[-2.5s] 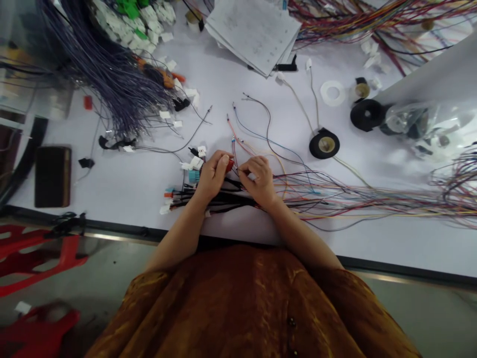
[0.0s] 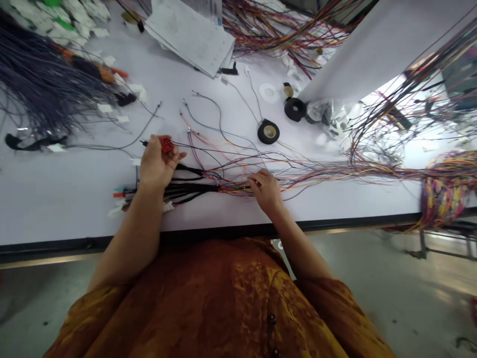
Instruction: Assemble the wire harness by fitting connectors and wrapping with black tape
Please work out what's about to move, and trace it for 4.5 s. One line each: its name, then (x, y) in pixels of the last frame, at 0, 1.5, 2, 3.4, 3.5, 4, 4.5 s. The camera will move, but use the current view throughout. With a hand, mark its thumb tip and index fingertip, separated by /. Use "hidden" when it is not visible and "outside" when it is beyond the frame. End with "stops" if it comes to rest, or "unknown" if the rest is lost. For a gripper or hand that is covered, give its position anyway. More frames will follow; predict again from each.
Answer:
thin blue wire: (203, 124) (203, 124) (204, 128) (284, 162) (291, 163) (325, 87) (188, 133)
left hand: (147, 131)/(168, 138) (152, 129)/(169, 139) (153, 134)/(169, 139) (158, 130)/(170, 135) stops
right hand: (249, 179)/(245, 182) (241, 168)/(240, 171) (265, 171)/(264, 167) (332, 146)/(312, 161) (350, 147)/(327, 161) (351, 83)/(327, 128) (151, 116)/(163, 124)

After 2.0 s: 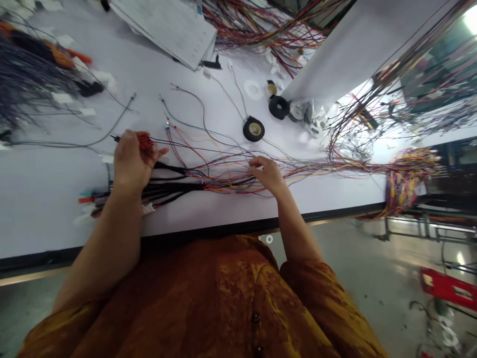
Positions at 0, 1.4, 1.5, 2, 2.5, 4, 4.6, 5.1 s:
thin blue wire: (186, 124) (268, 160) (276, 161) (304, 86) (166, 129) (175, 142) (172, 140) (177, 143)
left hand: (126, 130)/(146, 136) (131, 125)/(147, 131) (131, 125)/(147, 131) (133, 123)/(148, 132) (132, 124)/(150, 132) (148, 127)/(158, 133) (134, 124)/(155, 132) (135, 123)/(155, 132)
right hand: (251, 169)/(250, 165) (312, 144)/(295, 159) (328, 145)/(309, 158) (328, 84)/(308, 126) (121, 109)/(137, 118) (156, 136)/(161, 147) (161, 130)/(161, 134) (164, 140)/(164, 143)

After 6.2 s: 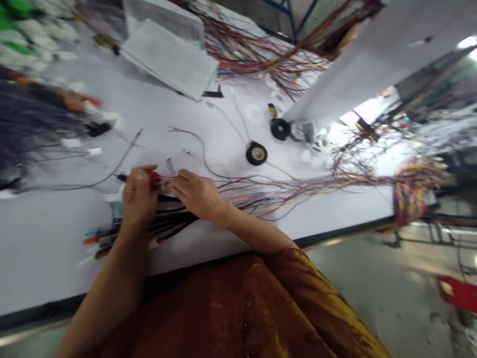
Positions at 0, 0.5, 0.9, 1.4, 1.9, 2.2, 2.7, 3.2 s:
red connector: (147, 175) (134, 173) (123, 172) (118, 174) (128, 173) (135, 172) (135, 176) (138, 175)
multicolored wire harness with black sleeves: (242, 204) (242, 204) (240, 199) (239, 200) (230, 200) (232, 205) (222, 200) (222, 200)
right hand: (172, 186)/(175, 191) (266, 196)/(269, 191) (286, 193)/(283, 192) (282, 198)/(279, 197) (229, 202)/(228, 204) (211, 207)/(205, 206) (135, 188)/(136, 192) (151, 170)/(158, 176)

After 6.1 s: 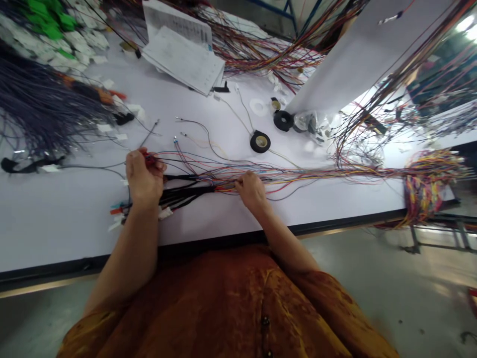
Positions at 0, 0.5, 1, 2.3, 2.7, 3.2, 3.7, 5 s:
red connector: (151, 160) (152, 161) (152, 159) (148, 154) (151, 153) (160, 154) (165, 157) (168, 157)
thin yellow wire: (213, 146) (233, 172) (247, 177) (179, 159) (178, 161) (181, 161) (183, 164) (187, 164)
left hand: (136, 151)/(144, 150) (137, 143)/(145, 151) (134, 147)/(144, 149) (137, 143)/(149, 145) (142, 145)/(152, 145) (152, 148)/(161, 146) (159, 149)/(166, 147) (163, 150)/(169, 149)
right hand: (238, 181)/(238, 186) (240, 186)/(242, 187) (262, 170)/(261, 185) (164, 152)/(170, 159) (167, 156)/(173, 162) (166, 155)/(171, 162) (171, 157)/(175, 165) (177, 160)/(181, 166)

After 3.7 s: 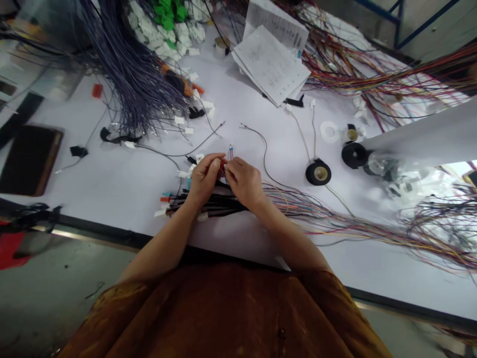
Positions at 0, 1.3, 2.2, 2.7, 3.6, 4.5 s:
red connector: (222, 167) (225, 168) (224, 170) (227, 172) (228, 172) (205, 161)
left hand: (220, 159)/(225, 156) (224, 161)/(227, 158) (222, 162)/(228, 160) (226, 165)/(229, 163) (227, 166)/(230, 165) (203, 153)/(205, 155)
right hand: (226, 167)/(227, 175) (231, 172)/(232, 179) (232, 171)/(234, 178) (230, 173)/(229, 181) (235, 170)/(233, 176) (303, 184)/(296, 185)

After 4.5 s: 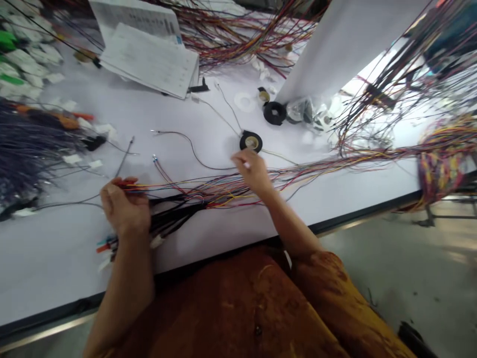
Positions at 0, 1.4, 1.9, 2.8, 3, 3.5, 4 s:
red connector: (123, 187) (122, 186) (127, 185) (129, 185) (131, 185) (134, 185) (118, 194)
thin dark wire pair: (194, 152) (150, 180) (154, 186) (156, 185) (159, 184) (163, 184) (149, 190)
left hand: (113, 181)/(121, 181) (101, 181)/(117, 173) (112, 183)/(123, 171) (117, 181)/(129, 171) (123, 180)/(132, 171) (128, 181)/(135, 170) (92, 182)/(124, 187)
right hand: (233, 160)/(230, 164) (132, 180)/(142, 186) (144, 185)/(151, 192) (143, 187)/(151, 194) (143, 185)/(150, 193) (146, 185)/(152, 191) (142, 196)/(140, 193)

